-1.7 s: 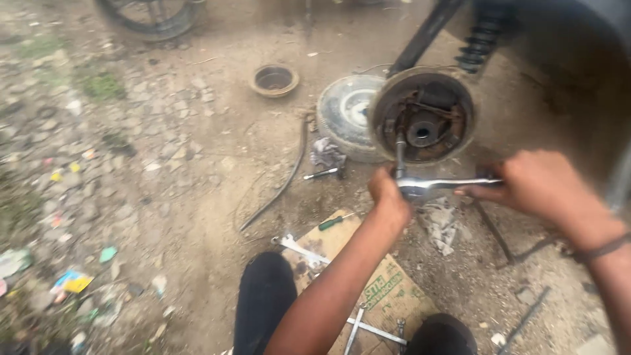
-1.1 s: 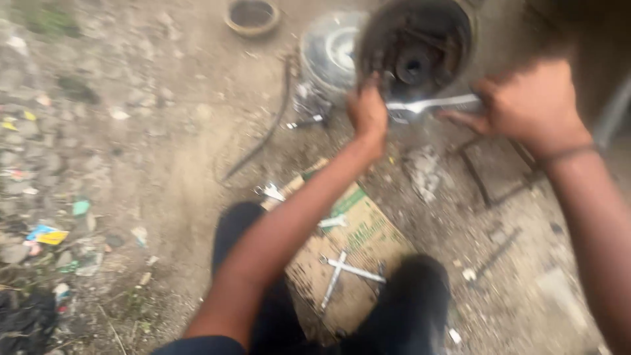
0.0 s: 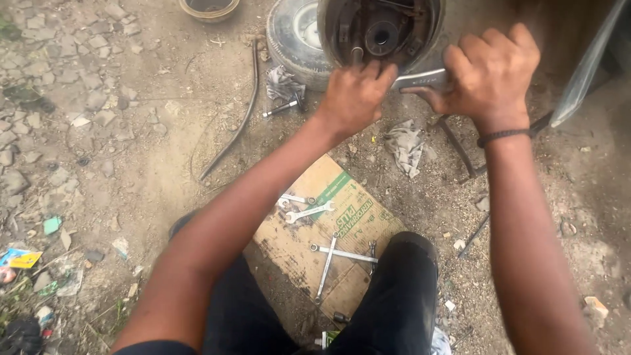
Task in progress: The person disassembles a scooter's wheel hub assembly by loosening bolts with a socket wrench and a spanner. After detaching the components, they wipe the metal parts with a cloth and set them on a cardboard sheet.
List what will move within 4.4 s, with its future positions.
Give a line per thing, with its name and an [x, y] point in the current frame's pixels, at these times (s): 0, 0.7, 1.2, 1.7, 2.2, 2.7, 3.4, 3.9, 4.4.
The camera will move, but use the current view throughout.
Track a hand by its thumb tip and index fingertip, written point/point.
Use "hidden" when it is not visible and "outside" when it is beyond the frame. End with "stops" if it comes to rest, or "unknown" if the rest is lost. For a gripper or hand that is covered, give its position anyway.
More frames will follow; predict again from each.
chrome ratchet socket wrench: [419, 79] [406, 90] [399, 87] [388, 91] [387, 91] [394, 87] [400, 83] [406, 84] [399, 82]
left hand: [374, 87]/[388, 68] [389, 112]/[371, 95] [350, 70]/[364, 89] [324, 62]/[347, 73] [323, 61]/[345, 68] [337, 60]/[355, 66] [346, 55]/[359, 68] [360, 50]/[368, 69] [352, 57]/[359, 61]
right hand: [430, 85]/[461, 76] [404, 93]/[448, 80] [408, 83]/[447, 83] [403, 85]/[436, 90] [396, 94]/[436, 92] [388, 93]/[436, 73] [393, 89]/[430, 65] [401, 89]/[434, 78] [393, 91]/[433, 64]

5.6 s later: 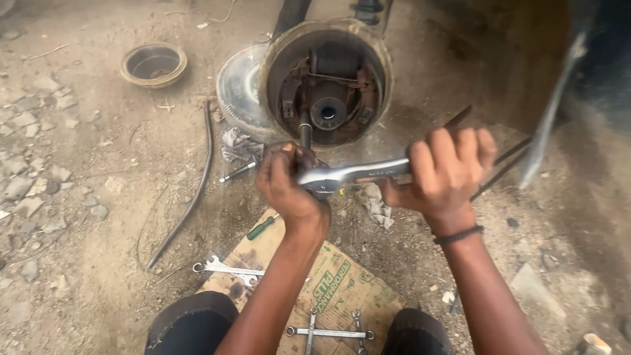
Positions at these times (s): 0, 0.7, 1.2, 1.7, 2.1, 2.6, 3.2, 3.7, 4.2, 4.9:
chrome ratchet socket wrench: [355, 174] [366, 162] [346, 159] [351, 117] [367, 158] [372, 153] [377, 148] [384, 140] [380, 111] [380, 115]
left hand: [286, 149]/[293, 150] [306, 132]/[309, 134] [284, 137]/[306, 132] [307, 120]/[296, 104] [321, 135]/[328, 132] [324, 138]/[332, 133] [323, 136]/[336, 130] [329, 129]/[339, 124] [311, 99]/[302, 89] [330, 139]/[335, 128]
right hand: [383, 166]/[419, 161] [376, 158]/[422, 158] [371, 173]/[400, 138] unknown

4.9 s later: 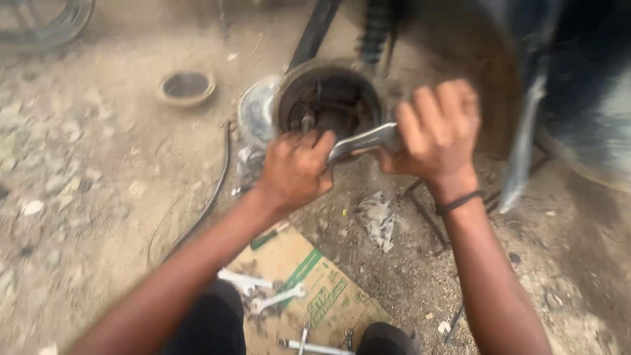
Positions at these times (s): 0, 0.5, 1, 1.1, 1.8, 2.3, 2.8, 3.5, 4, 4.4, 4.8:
chrome ratchet socket wrench: [363, 142] [384, 121] [268, 268] [260, 278] [237, 283] stops
scooter fork and brake hub assembly: [328, 106] [328, 106] [347, 140] [343, 133] [352, 75] [339, 113] [335, 124] [342, 126] [294, 136] [236, 93] [215, 91]
left hand: [322, 160]/[325, 150] [347, 151]/[337, 139] [278, 304]/[276, 294] [267, 307]/[265, 298] [228, 193]/[231, 194] [228, 133]/[236, 138] [126, 177]/[137, 185] [197, 36]/[203, 44] outside outside outside
right hand: [381, 132]/[414, 121] [418, 130]/[451, 97] [424, 105]/[416, 120] [372, 101]/[381, 110] outside [321, 17]/[356, 8] [314, 37]/[336, 29] [273, 42]/[292, 38] [314, 34]/[330, 39] [287, 18]/[300, 30] [259, 32]/[274, 50]

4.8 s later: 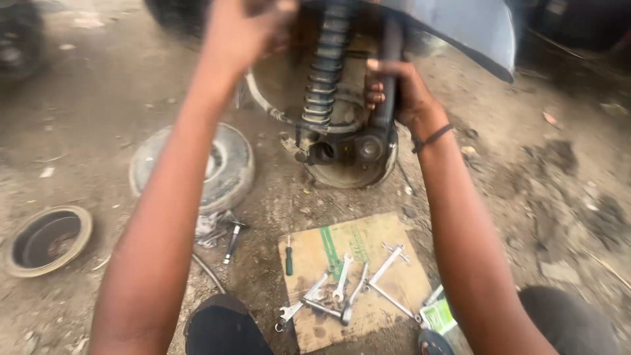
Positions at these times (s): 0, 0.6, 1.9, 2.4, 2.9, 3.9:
scooter fork and brake hub assembly: [347, 141] [356, 131] hidden hidden hidden [384, 151]
stained pale purple cloth: [212, 227] [212, 227] [212, 227] [212, 227] [225, 217] [256, 190]
left hand: [292, 4]/[281, 13] [283, 85]/[277, 92] [228, 166]/[226, 165] [237, 165]/[235, 159] [234, 194]/[235, 192] [217, 203]/[221, 198]
right hand: [372, 63]/[377, 71] [381, 65]/[393, 71] unknown

